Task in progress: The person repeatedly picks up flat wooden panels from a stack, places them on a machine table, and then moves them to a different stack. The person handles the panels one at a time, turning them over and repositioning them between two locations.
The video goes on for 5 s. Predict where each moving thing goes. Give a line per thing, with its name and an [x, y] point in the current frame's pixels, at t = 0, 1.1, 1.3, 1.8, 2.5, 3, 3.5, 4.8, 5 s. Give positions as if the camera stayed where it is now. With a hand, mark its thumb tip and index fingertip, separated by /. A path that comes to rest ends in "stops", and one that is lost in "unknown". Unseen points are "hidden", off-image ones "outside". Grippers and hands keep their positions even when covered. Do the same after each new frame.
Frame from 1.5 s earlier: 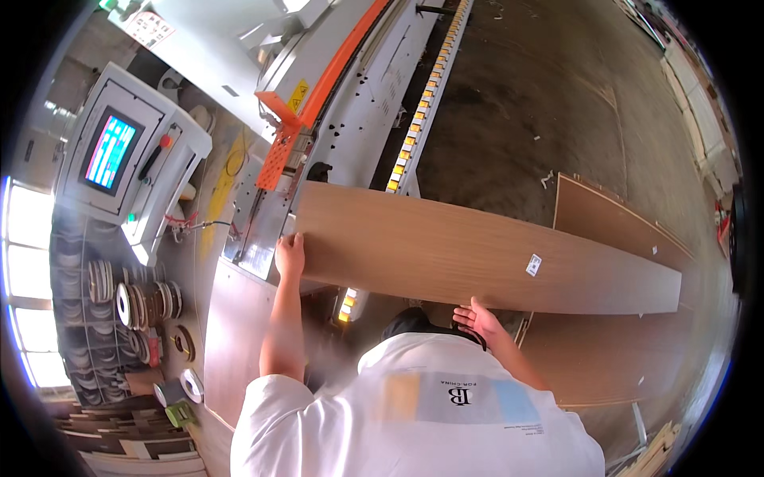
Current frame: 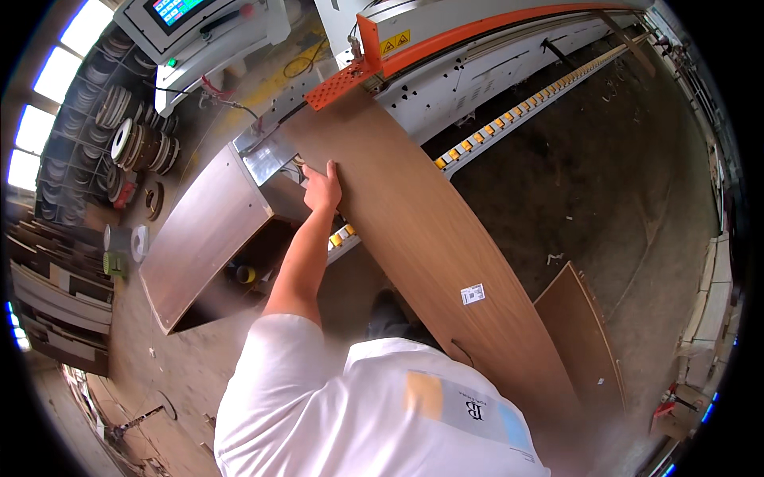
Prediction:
long wooden panel: [451, 262] [473, 225] [493, 218] [630, 295] stops
wide grooved wooden panel: [490, 444] [490, 444] [490, 444] [490, 444] [490, 444] [490, 444] [465, 437] [466, 464] [460, 452]
left hand: [330, 164]/[301, 167] [362, 134]/[333, 141] [379, 122]/[349, 129] [391, 139]/[392, 148] [358, 230]/[355, 235] [359, 231]/[358, 234] [426, 290]/[433, 278] [389, 357]/[391, 349] [362, 326]/[365, 317]
right hand: [524, 383]/[520, 380] [541, 358]/[538, 357] [555, 351]/[544, 350] [480, 364]/[473, 364] [398, 410]/[389, 406] [375, 404]/[373, 398] [393, 412]/[384, 400] [408, 437]/[401, 422] [423, 447]/[419, 435]

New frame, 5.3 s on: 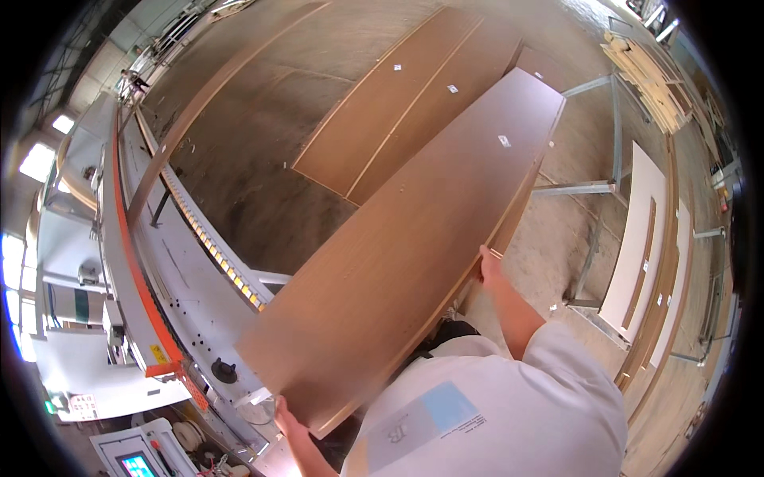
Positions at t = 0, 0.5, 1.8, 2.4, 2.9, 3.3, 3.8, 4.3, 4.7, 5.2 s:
wide grooved wooden panel: [412, 250] [388, 253] [318, 301] [294, 308] [283, 294] [256, 271] [205, 95] stops
left hand: [280, 397]/[285, 393] [263, 405]/[247, 408] [277, 391]/[262, 393] [253, 401]/[244, 406] [237, 385]/[229, 390] [217, 365]/[211, 369] [301, 338]/[301, 330] [310, 337]/[312, 333] stops
right hand: [480, 247]/[474, 255] [450, 275]/[449, 289] [462, 205]/[469, 205] [406, 205]/[409, 219] [381, 184]/[393, 193] [356, 179]/[364, 183] [477, 300]/[482, 306] [492, 392]/[496, 400] stops

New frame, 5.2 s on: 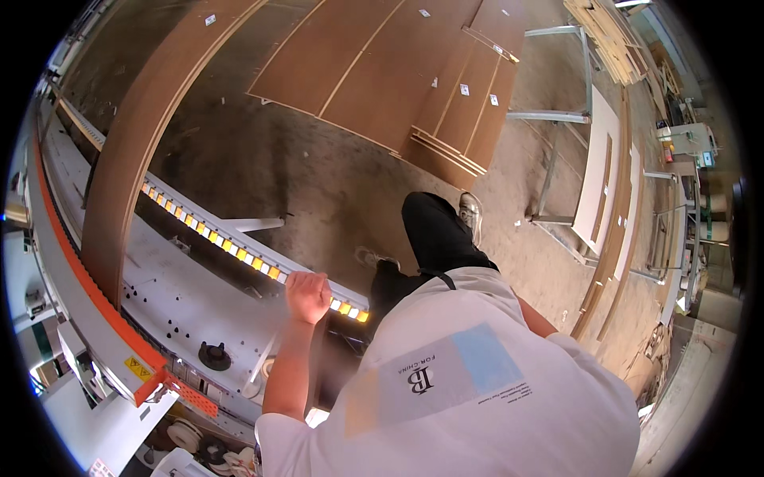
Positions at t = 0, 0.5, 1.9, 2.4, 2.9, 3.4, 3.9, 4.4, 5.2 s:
wide wooden panel: [394, 66] [394, 66] [395, 22] [374, 4] outside [318, 15] outside [321, 67] [288, 179]
left hand: [325, 281]/[324, 278] [329, 276]/[328, 275] [342, 144]/[342, 127] [356, 165]/[346, 143] [304, 132]/[304, 138] [283, 130]/[284, 139] [303, 141]/[302, 145] [286, 318]/[286, 318] [311, 305]/[288, 321]
right hand: [505, 308]/[507, 315] [506, 280]/[508, 287] [409, 145]/[414, 157] [409, 144]/[415, 155] [336, 110]/[340, 111] [455, 194]/[460, 199] [442, 110]/[442, 117] [401, 88]/[402, 100] [412, 82]/[409, 98]

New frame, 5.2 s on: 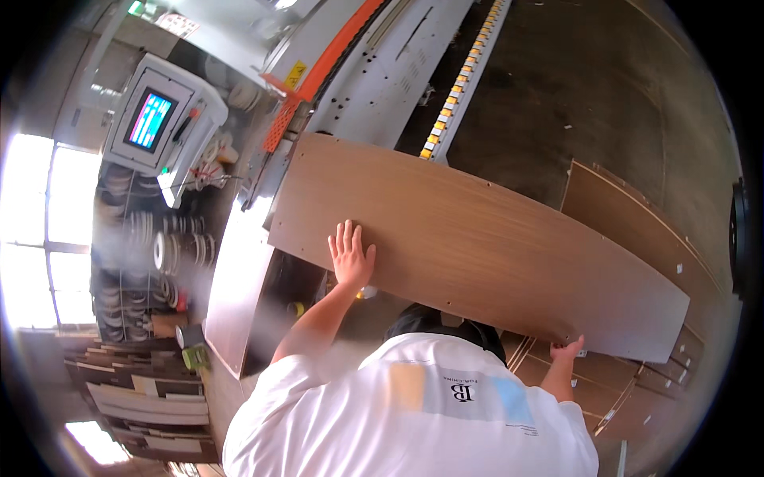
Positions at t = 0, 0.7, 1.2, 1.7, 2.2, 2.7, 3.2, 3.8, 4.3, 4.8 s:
wide wooden panel: [472, 250] [462, 242] [446, 225] [437, 193] [451, 161] outside stops
wide wooden panel: [633, 227] [633, 227] [633, 227] [633, 227] [633, 227] [633, 227] [633, 227] [633, 227] [649, 236] [660, 251]
left hand: [371, 248]/[356, 228] [342, 223]/[331, 205] [314, 200]/[304, 186] [321, 185]/[311, 171] [340, 144]/[331, 134] [407, 149]/[409, 144] [496, 267]/[498, 261] [549, 184]/[549, 180] [571, 179]/[570, 165] [578, 185]/[580, 170]
right hand: [581, 334]/[568, 331] [578, 348]/[570, 347] [574, 340]/[563, 338] [577, 326]/[565, 324] [580, 268]/[569, 265] [516, 324]/[514, 327] [504, 371]/[496, 374] [530, 283]/[529, 288] [543, 223]/[555, 238] [545, 225]/[539, 244]

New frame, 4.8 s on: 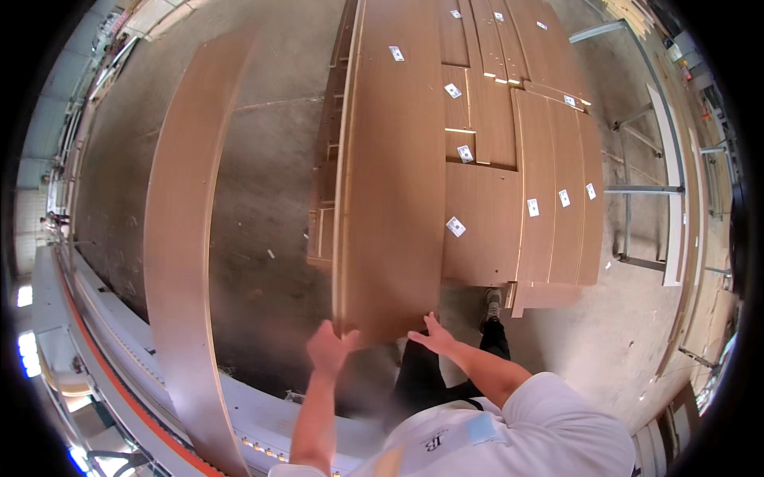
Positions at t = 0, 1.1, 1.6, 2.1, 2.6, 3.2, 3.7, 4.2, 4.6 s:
wide wooden panel: [392, 173] [510, 170] [515, 193] [536, 342] [514, 433] [483, 415] [479, 407] [463, 426] [449, 438]
left hand: [357, 335]/[337, 333] [487, 322]/[484, 328] [494, 322]/[486, 322] [472, 425]/[465, 420] outside outside outside outside outside
right hand: [411, 334]/[429, 315] [582, 345]/[578, 349] [586, 332]/[583, 332] [568, 316]/[565, 315] [559, 326]/[550, 331] [545, 240]/[536, 247] [558, 221]/[549, 223] [557, 252]/[546, 254] [541, 276]/[533, 276]

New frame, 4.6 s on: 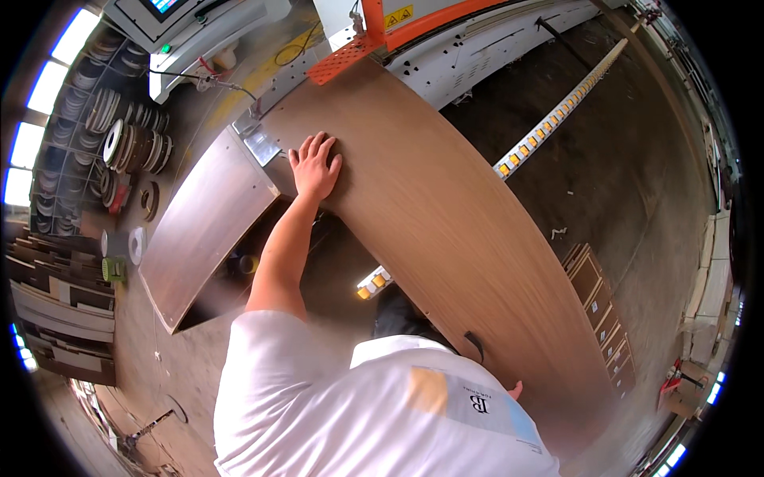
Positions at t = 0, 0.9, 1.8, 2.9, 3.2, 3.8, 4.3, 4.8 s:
wide wooden panel: [466, 250] [493, 197] [638, 121] stops
short narrow wooden panel: [470, 430] [470, 430] [470, 430] [461, 437] [471, 451] [511, 329] [451, 223] [416, 177]
left hand: [338, 158]/[331, 139] [390, 114]/[383, 98] [466, 322]/[470, 317] [416, 358]/[414, 351] [452, 389]/[451, 384] [517, 334]/[515, 328] [424, 210]/[432, 207] [383, 161]/[366, 153]
right hand: [526, 385]/[516, 378] [561, 341]/[551, 334] [414, 388]/[406, 388] [432, 429]/[425, 426] [422, 451]/[417, 451] [491, 427]/[503, 423] [516, 342]/[517, 347] [481, 280]/[484, 282]

